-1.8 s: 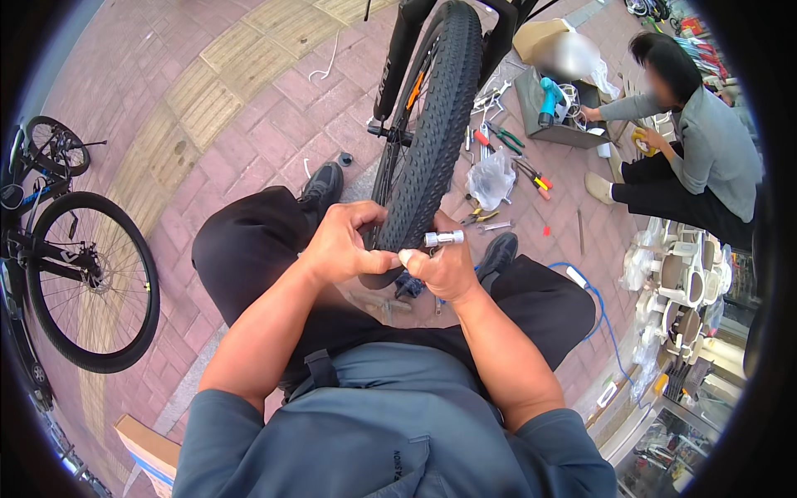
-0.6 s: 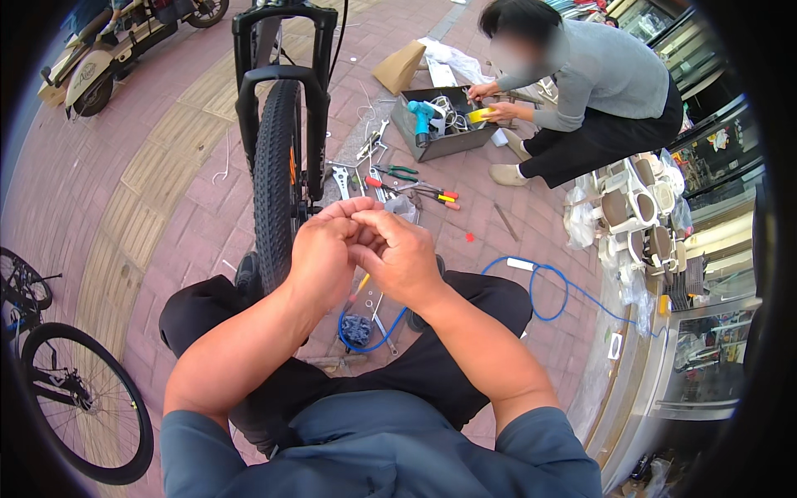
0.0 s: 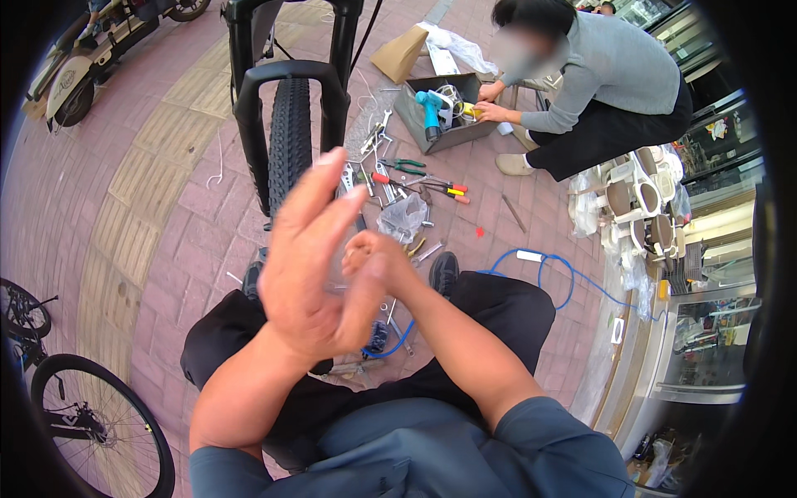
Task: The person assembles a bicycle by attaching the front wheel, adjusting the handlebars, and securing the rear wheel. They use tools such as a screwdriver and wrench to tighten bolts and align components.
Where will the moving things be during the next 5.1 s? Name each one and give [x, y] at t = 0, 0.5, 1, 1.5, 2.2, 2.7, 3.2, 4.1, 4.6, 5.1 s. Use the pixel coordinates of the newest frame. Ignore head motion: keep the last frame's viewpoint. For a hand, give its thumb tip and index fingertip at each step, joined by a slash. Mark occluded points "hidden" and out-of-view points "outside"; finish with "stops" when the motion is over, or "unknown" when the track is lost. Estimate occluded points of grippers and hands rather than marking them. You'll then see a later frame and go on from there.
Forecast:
black bicycle front wheel with knobby tire: [290, 156] [300, 225] [305, 225] [314, 198] [312, 189] [305, 222] [309, 245] [304, 195] [297, 216] [297, 194]
silver combination wrench: [398, 334] hidden hidden hidden hidden [412, 266] [442, 227] [368, 245] [358, 239] [359, 239]
left hand: [374, 257]/[351, 183] [310, 190]/[275, 146] [303, 183]/[270, 148] [291, 186]/[249, 146] [287, 187]/[242, 151] [300, 183]/[276, 142] [310, 183]/[276, 126] [357, 250]/[351, 236] [365, 246]/[354, 231] [365, 247]/[351, 233]
right hand: [349, 248]/[346, 247] [303, 303]/[303, 307] [367, 294]/[364, 298] [394, 292]/[395, 293] [389, 336]/[391, 337] [396, 270]/[405, 274] [430, 244]/[433, 240] [350, 287]/[349, 292] [310, 303]/[313, 309] [313, 326]/[318, 330]

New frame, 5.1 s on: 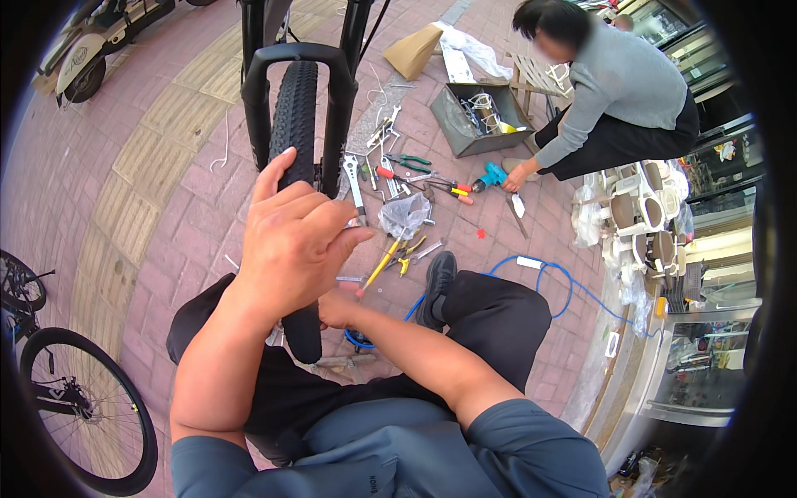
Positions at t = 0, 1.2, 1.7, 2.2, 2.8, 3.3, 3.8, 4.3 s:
black bicycle front wheel with knobby tire: [296, 174] [297, 202] [319, 221] [311, 197] [303, 183] stops

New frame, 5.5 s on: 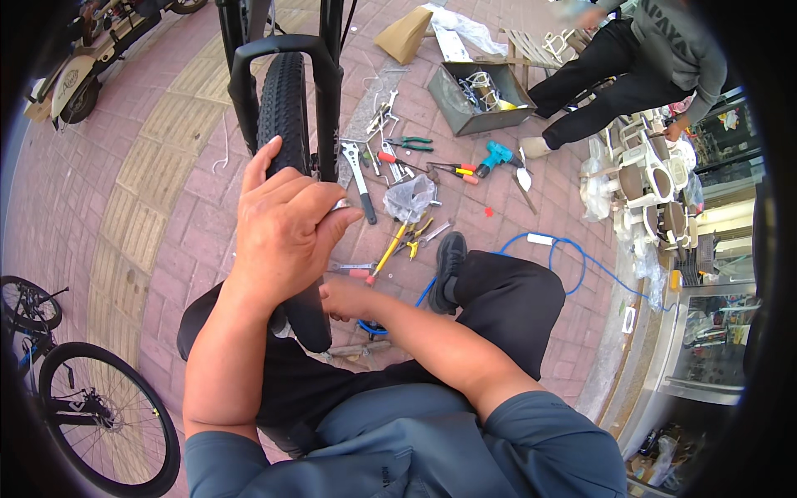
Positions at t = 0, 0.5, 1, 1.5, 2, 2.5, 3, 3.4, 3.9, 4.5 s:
black bicycle front wheel with knobby tire: [289, 172] [288, 171] [286, 169] [288, 169] [287, 168] [282, 193] [293, 223] [297, 210] [290, 200] [292, 210]
silver combination wrench: [342, 203] [338, 203] [280, 207] [205, 229] [276, 240] [309, 245] [345, 289] [349, 289] [398, 280] [362, 307]
left hand: [352, 214]/[338, 201] [353, 216]/[340, 203] [360, 215]/[346, 203] [364, 217]/[350, 206] [363, 219]/[351, 209] [327, 186]/[260, 125] [309, 182]/[299, 158] [297, 179]/[286, 157] [274, 153]/[293, 152] [295, 145]/[310, 155]
right hand: [314, 313]/[318, 317] [315, 314]/[316, 317] [312, 312]/[320, 313] [310, 306]/[312, 309] [366, 228]/[376, 210] [364, 230]/[360, 229] [345, 294]/[339, 294] [350, 301]/[346, 301] [398, 285]/[401, 287] [352, 231]/[352, 230]

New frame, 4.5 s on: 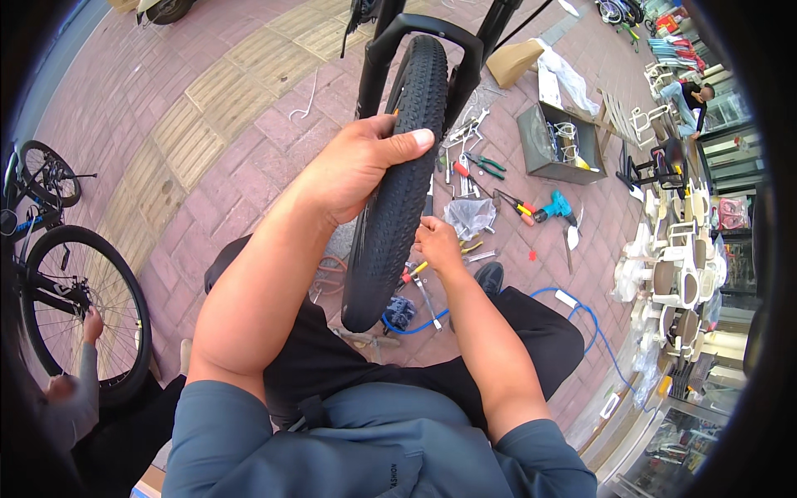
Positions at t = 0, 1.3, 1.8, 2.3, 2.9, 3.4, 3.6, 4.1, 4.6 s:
black bicycle front wheel with knobby tire: [396, 187] [419, 176] [405, 175] stops
left hand: [429, 129]/[429, 143] [393, 93]/[391, 91] [385, 95]/[384, 91] [382, 96]/[382, 92] stops
right hand: [414, 226]/[412, 225] [426, 314]/[421, 313] [438, 310]/[431, 305] stops

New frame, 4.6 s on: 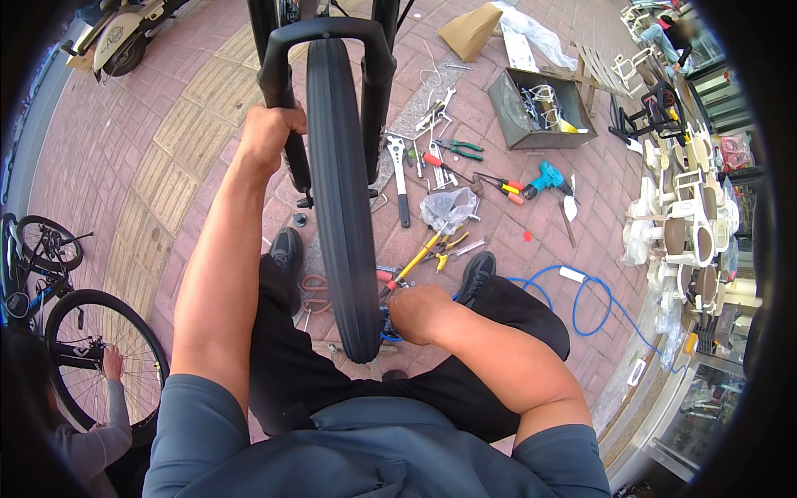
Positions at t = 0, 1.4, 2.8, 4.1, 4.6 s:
black bicycle front wheel with knobby tire: [344, 199] [334, 213] [323, 228] [325, 232] [335, 214]
left hand: [302, 122]/[302, 118] [341, 214]/[347, 187] [378, 240]/[369, 194] [377, 242]/[365, 197] [364, 241]/[362, 206]
right hand: [410, 324]/[405, 317] [363, 281]/[344, 250] [405, 242]/[378, 222] [399, 252]/[361, 235] [356, 274]/[329, 235]

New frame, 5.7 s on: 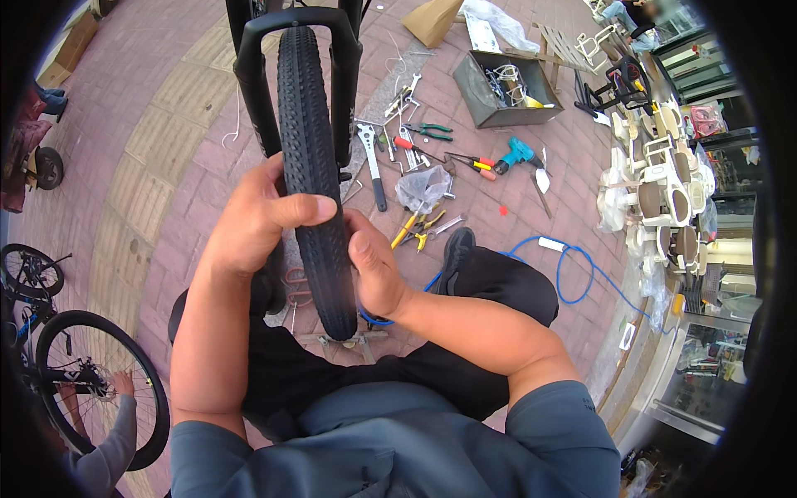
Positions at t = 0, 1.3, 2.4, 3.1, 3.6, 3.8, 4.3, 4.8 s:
black bicycle front wheel with knobby tire: [316, 184] [309, 219] [239, 320] stops
clear plastic bag of small parts: [422, 189] [436, 185] [346, 315] [332, 340] [325, 340] [370, 310] [286, 298] [213, 312]
left hand: [325, 204]/[326, 178] [355, 190]/[344, 163] [274, 306]/[323, 283] [289, 337]/[334, 302] [297, 341]/[319, 298] [294, 317]/[327, 284] [228, 316]/[236, 271] [219, 327]/[222, 318]
right hand: [358, 229]/[322, 224] [468, 153]/[458, 153] [339, 428]/[314, 422] [324, 457]/[307, 453] [334, 467]/[312, 463] [359, 448]/[388, 431] [360, 366]/[350, 330] [394, 268]/[401, 240]

